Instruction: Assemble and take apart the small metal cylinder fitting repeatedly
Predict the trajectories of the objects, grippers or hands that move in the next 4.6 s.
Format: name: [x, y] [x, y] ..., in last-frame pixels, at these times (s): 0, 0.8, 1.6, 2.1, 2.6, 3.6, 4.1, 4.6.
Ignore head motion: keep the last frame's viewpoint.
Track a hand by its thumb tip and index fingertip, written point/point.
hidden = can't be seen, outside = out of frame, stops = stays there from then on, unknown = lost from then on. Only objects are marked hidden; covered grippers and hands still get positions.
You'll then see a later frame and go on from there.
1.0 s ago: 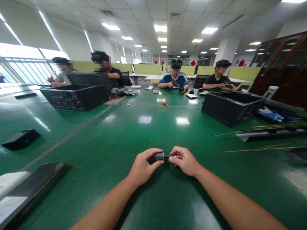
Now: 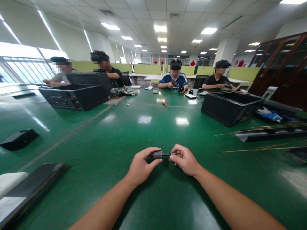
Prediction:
metal cylinder fitting with shaft: [159, 155] [157, 153] [156, 155] [117, 155] [58, 198] [54, 206] stops
small metal spring: [173, 154] [180, 150] [179, 148] [179, 148] hidden hidden hidden hidden
left hand: [160, 160]/[161, 151] [160, 158]/[159, 150] [161, 160]/[157, 153] [116, 154]/[118, 147] [62, 200]/[29, 184] unknown
right hand: [170, 157]/[172, 156] [178, 141]/[181, 156] [179, 140]/[180, 153] [179, 140]/[179, 153] [176, 145]/[176, 155] [170, 167]/[161, 171] [170, 171]/[161, 170] [169, 173]/[161, 170]

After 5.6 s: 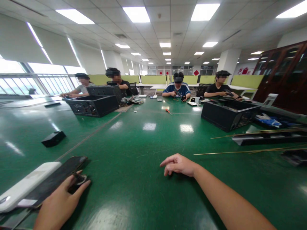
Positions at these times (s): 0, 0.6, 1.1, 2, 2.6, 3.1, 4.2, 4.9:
metal cylinder fitting with shaft: [80, 180] [81, 179] [85, 175] [97, 169] [158, 158] [160, 157] stops
left hand: [87, 178]/[79, 177] [87, 178]/[79, 173] [90, 177]/[84, 169] [102, 174]/[99, 170] [160, 164]/[165, 157] [162, 164]/[164, 158] stops
right hand: [165, 170]/[160, 168] [164, 173]/[169, 174] [160, 172]/[168, 174] [158, 175]/[166, 176] [164, 170]/[166, 158] [166, 168]/[167, 166] [167, 166]/[168, 163] [170, 165]/[170, 164]

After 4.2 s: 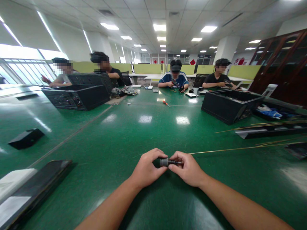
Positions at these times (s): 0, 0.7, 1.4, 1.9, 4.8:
metal cylinder fitting with shaft: [165, 162] [164, 161] [162, 159] [161, 158] [64, 196]
left hand: [166, 166]/[168, 160] [165, 165]/[166, 159] [164, 164]/[165, 157] [163, 162]/[163, 155] unknown
right hand: [170, 167]/[171, 164] [172, 166]/[173, 164] [174, 163]/[174, 161] [174, 157]/[175, 162] [173, 187]/[163, 177]

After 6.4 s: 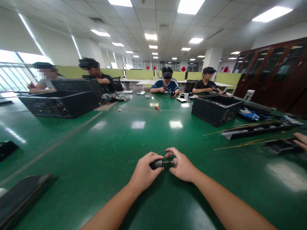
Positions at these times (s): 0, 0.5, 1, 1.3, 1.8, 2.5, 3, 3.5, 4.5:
right hand: [172, 170]/[166, 153] [168, 170]/[164, 160] [167, 170]/[164, 162] [166, 167]/[164, 162] [165, 167]/[164, 164] [167, 169]/[165, 165] [168, 169]/[165, 165] [167, 169]/[165, 166] [166, 166]/[164, 165]

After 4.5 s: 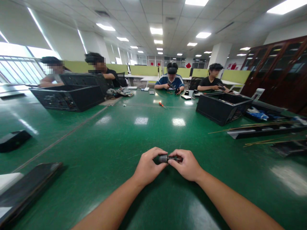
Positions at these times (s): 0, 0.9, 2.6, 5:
metal cylinder fitting with shaft: [164, 158] [162, 156] hidden [66, 182]
right hand: [170, 161]/[168, 160] [174, 160]/[173, 158] [178, 146]/[176, 159] [166, 165]/[161, 170]

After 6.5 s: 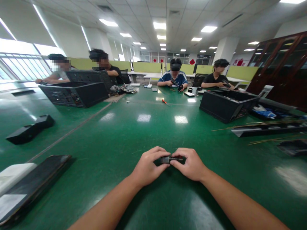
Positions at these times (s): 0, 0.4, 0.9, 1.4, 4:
metal cylinder fitting with shaft: [166, 160] [166, 158] [165, 157] [163, 155] [75, 190]
right hand: [172, 162]/[171, 161] [173, 161]/[173, 160] [176, 161]/[175, 159] [177, 158]/[179, 159] [167, 181]/[160, 175]

